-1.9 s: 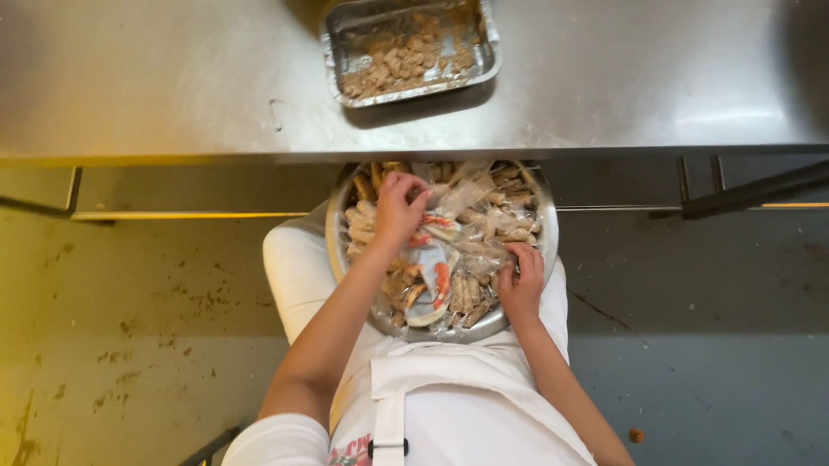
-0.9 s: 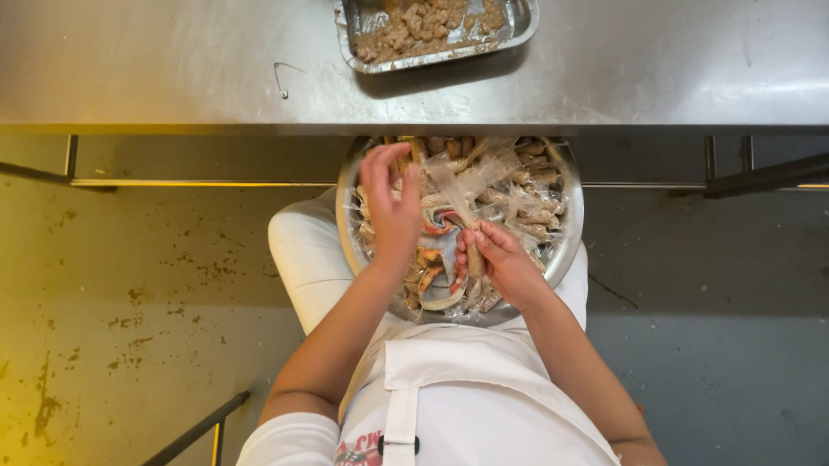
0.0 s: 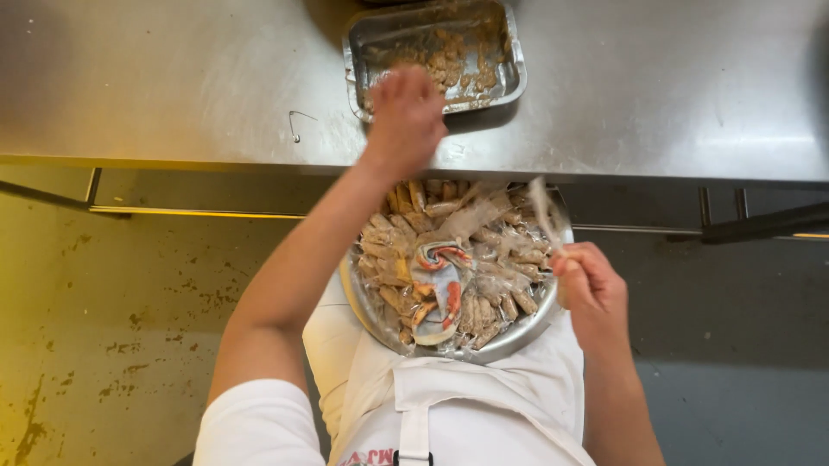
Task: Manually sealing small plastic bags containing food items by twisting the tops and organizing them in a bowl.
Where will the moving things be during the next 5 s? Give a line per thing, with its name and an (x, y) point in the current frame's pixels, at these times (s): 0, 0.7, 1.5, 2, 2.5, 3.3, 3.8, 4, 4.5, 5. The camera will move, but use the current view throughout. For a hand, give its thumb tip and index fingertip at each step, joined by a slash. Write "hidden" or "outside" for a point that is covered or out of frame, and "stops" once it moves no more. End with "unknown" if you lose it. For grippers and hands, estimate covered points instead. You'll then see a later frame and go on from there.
patterned grey and orange cloth: (438, 287) (438, 287) (438, 287) (438, 287) (438, 287) (438, 287) (461, 288) (463, 289) (456, 255) (438, 310)
small plastic bag of sausage meat: (562, 269) (488, 258) (496, 297) (475, 308) (474, 307) (479, 316) (483, 297) (484, 290) (487, 273) hidden
left hand: (422, 115)/(429, 116) (471, 253)/(482, 260) (484, 296)/(485, 292) (470, 303)/(474, 296) (465, 293)/(465, 290) (429, 248)/(434, 243) (471, 295)/(470, 278) (472, 289)/(471, 275) (503, 315)/(493, 247) (451, 219)/(451, 206)
right hand: (566, 265)/(551, 277) (499, 240)/(495, 242) (490, 287)/(490, 278) (477, 301)/(485, 289) (479, 290)/(486, 282) (472, 296)/(464, 303) (472, 300)/(471, 307) (473, 299)/(469, 304) (513, 267)/(503, 259) (472, 201)/(476, 194)

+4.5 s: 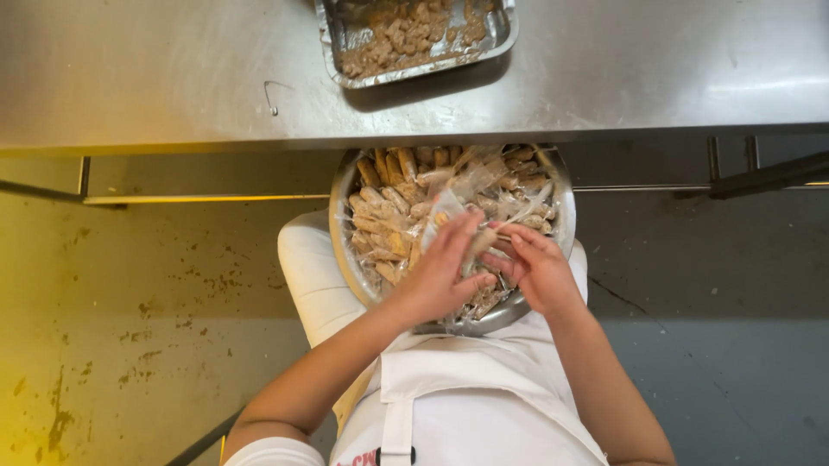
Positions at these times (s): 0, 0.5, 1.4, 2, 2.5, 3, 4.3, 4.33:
patterned grey and orange cloth: (444, 227) (429, 288) stops
small plastic bag of sausage meat: hidden (462, 175) (465, 189) (448, 261) (469, 249) (563, 243) (420, 249) (426, 245)
left hand: (498, 285)/(484, 216) (438, 188)/(437, 174) (471, 183)/(482, 174) (428, 167)/(444, 186) (454, 229)/(467, 203) (437, 112)/(441, 110) (281, 115)/(270, 81) (284, 118)/(273, 84)
right hand: (509, 235)/(497, 228) (463, 169)/(467, 162) (483, 183)/(493, 154) (457, 225)/(441, 231) (460, 229)/(446, 228) (562, 239)/(546, 250) (451, 228)/(445, 226) (458, 223)/(453, 222)

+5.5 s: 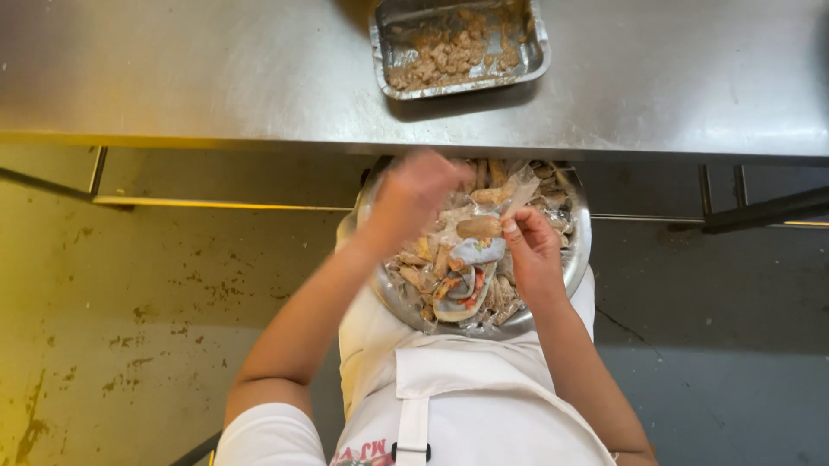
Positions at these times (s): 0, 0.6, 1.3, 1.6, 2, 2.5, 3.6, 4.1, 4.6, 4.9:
patterned grey and orange cloth: (466, 278) (466, 278) (466, 278) (466, 278) (494, 265) stops
small plastic bag of sausage meat: (481, 228) (489, 253) (489, 273) (500, 272) (525, 279) (549, 265) hidden hidden hidden hidden
small plastic bag of sausage meat: hidden hidden hidden hidden hidden hidden (488, 257) (489, 246) (495, 251) (562, 254)
left hand: (457, 178)/(463, 178) (487, 254)/(493, 244) (484, 276)/(486, 266) (496, 265)/(494, 262) (499, 243)/(499, 241) (494, 236)/(491, 244) (498, 176)/(506, 193) (468, 207)/(483, 181) (482, 250)/(483, 241) (425, 84)/(427, 84)
right hand: (506, 221)/(503, 220) (495, 247)/(494, 244) (483, 271)/(490, 265) (499, 271)/(494, 265) (531, 258)/(520, 255) (495, 275)/(488, 282) (505, 228)/(503, 230) (492, 236)/(482, 246) (491, 256)/(489, 254) (561, 249)/(549, 263)

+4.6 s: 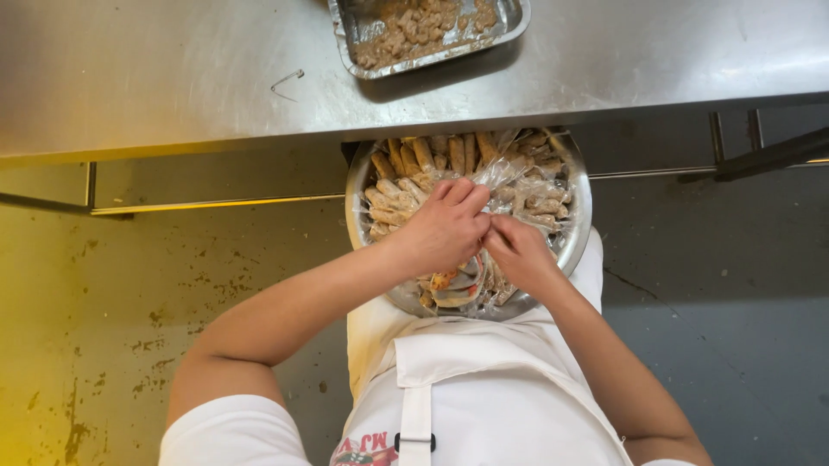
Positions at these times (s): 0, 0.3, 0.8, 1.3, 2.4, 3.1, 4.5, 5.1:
patterned grey and orange cloth: (456, 281) (456, 281) (456, 281) (456, 281) (456, 281) (484, 257) (458, 272) (458, 272)
small plastic bag of sausage meat: (490, 233) (559, 233) (473, 207) (487, 229) (489, 248) hidden hidden hidden
small plastic bag of sausage meat: hidden hidden hidden hidden hidden hidden (498, 170) (486, 234)
left hand: (475, 234)/(475, 224) (398, 59)/(399, 58) (454, 208)/(468, 205) (479, 219)/(485, 226) (485, 245)/(485, 243) (497, 246)/(493, 240) (501, 157)/(505, 160) (421, 131)/(431, 124)
right hand: (486, 238)/(485, 235) (558, 227)/(545, 244) (469, 205)/(465, 209) (475, 235)/(475, 228) (492, 243)/(484, 239) (502, 253)/(498, 258) (505, 164)/(489, 150) (483, 211)/(473, 215)

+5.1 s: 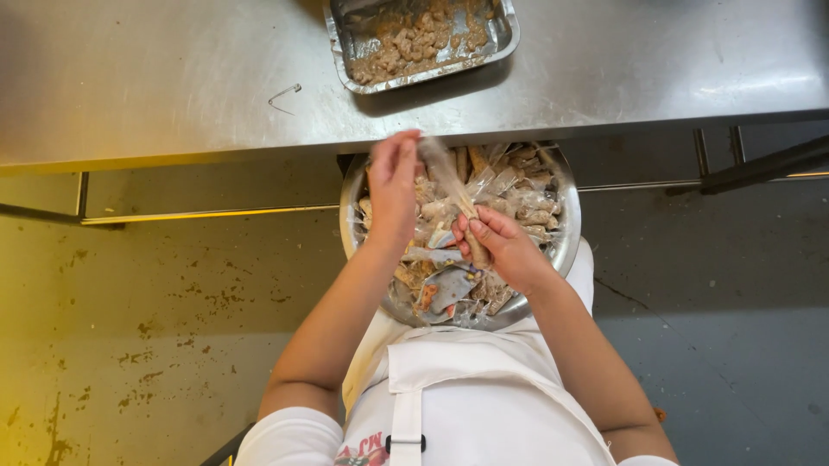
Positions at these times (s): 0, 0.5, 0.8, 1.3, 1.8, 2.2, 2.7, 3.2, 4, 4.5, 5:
open metal safety pin: (281, 97) (281, 97) (281, 97) (281, 97) (281, 97) (281, 97) (281, 97) (303, 122) hidden hidden (279, 84)
small plastic bag of sausage meat: (475, 243) (474, 236) (507, 239) (523, 214) (496, 204) (497, 208) (441, 245) (481, 206) (482, 211) (490, 233) (476, 253)
left hand: (411, 143)/(421, 137) (462, 241)/(465, 232) (487, 229)/(480, 219) (440, 190)/(430, 145) (487, 215)/(477, 179) (494, 220)/(483, 177) (449, 217)/(450, 230) (315, 149)/(300, 124) (456, 212)/(463, 218) (319, 93)/(302, 65) (479, 238)/(483, 241)
right hand: (472, 221)/(462, 224) (470, 239)/(465, 246) (505, 237)/(499, 249) (515, 213)/(519, 217) (484, 204)/(482, 205) (486, 200)/(474, 209) (453, 233)/(454, 225) (509, 198)/(506, 200) (486, 208)/(481, 210) (510, 232)/(506, 232) (483, 234)/(478, 235)

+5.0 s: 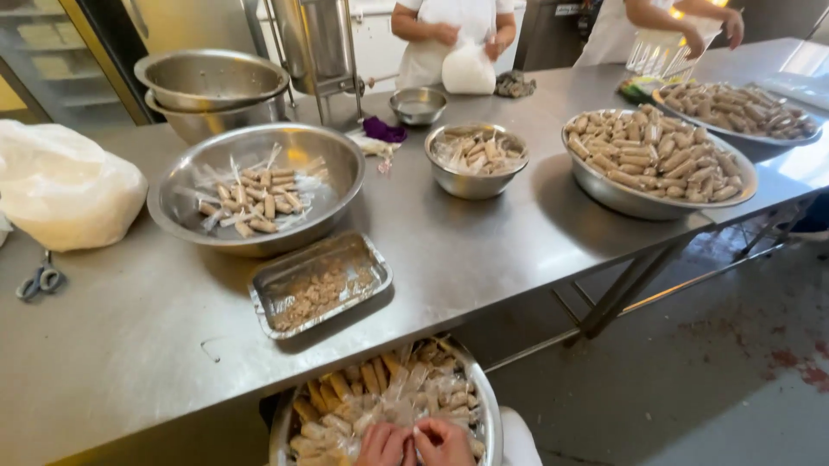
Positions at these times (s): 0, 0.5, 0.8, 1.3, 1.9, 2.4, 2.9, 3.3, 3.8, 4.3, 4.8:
patterned grey and orange cloth: outside outside outside (401, 465) outside (389, 424) (374, 453) stops
small plastic bag of sausage meat: (412, 450) outside outside outside (461, 437) hidden hidden hidden hidden hidden hidden
small plastic bag of sausage meat: hidden hidden hidden hidden hidden hidden (413, 368) (409, 379) (407, 451) (410, 438) (467, 402)
left hand: (407, 431)/(412, 434) (408, 464)/(412, 452) (412, 464)/(410, 460) (406, 438)/(404, 432) (416, 453)/(413, 451) (449, 464)/(428, 403) (389, 395)/(387, 375) (406, 377)/(400, 360) (362, 363)/(371, 374) (398, 437)/(398, 414) (311, 337)/(317, 321)
right hand: (416, 431)/(412, 434) (419, 458)/(424, 445) (417, 462)/(414, 464) (428, 446)/(417, 455) (423, 459)/outside (443, 413)/(433, 412) (408, 361)/(407, 352) (422, 362)/(417, 367) (405, 424)/(396, 434) (400, 436)/(400, 441) (473, 400)/(465, 413)

